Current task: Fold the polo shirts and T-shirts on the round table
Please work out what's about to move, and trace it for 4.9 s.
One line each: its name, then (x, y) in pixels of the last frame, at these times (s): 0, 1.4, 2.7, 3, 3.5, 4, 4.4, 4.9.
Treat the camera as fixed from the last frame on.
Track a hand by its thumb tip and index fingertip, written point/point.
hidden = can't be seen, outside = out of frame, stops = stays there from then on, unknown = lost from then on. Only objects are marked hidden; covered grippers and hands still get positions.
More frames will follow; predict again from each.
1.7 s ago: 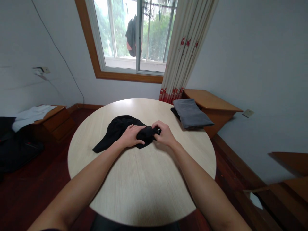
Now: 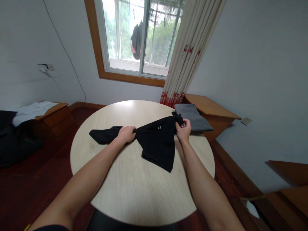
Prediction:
black shirt: (149, 138) (141, 136) (102, 122) (95, 119) (106, 116) (110, 115) stops
gray garment: (194, 117) (194, 117) (194, 117) (194, 117) (194, 116) (163, 136) (155, 139) (149, 122)
left hand: (135, 133)/(137, 130) (135, 133)/(132, 120) (123, 120)/(118, 114) (113, 115)/(106, 110) (130, 112)/(124, 106) (152, 139)/(148, 122) (145, 138)/(150, 134) (142, 125)/(145, 124)
right hand: (175, 121)/(181, 121) (153, 138)/(155, 125) (167, 125)/(167, 121) (193, 128)/(196, 121) (194, 127)/(193, 122) (171, 124)/(168, 120) (157, 131)/(159, 122) unknown

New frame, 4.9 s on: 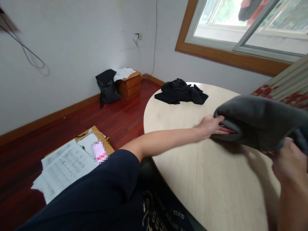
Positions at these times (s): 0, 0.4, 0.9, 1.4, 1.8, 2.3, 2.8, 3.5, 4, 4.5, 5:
gray garment: (260, 122) (245, 121) (230, 120) (233, 127) (228, 132) (213, 132) (235, 127) (222, 129) (219, 125) (244, 132) (245, 118)

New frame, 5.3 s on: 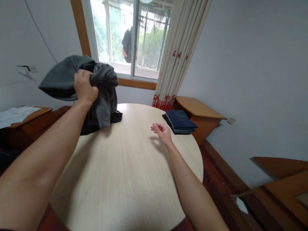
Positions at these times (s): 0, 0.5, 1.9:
gray garment: (91, 83) (94, 112) (95, 115)
left hand: (103, 85)/(98, 82) (119, 122)/(119, 116) (130, 141)/(130, 129)
right hand: (154, 125)/(152, 125) (170, 124)/(169, 124) (145, 135)/(147, 126)

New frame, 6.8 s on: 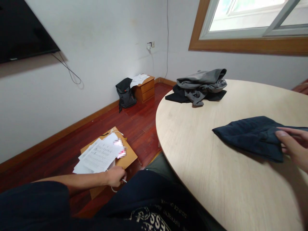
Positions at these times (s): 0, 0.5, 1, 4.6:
white cable: (118, 185) hidden hidden (108, 194)
left hand: (120, 184)/(123, 184) (118, 206)/(119, 204) (114, 204)/(116, 202) unknown
right hand: (270, 130)/(273, 131) (208, 147)/(208, 141) (121, 182)/(116, 196) (109, 194)/(93, 195)

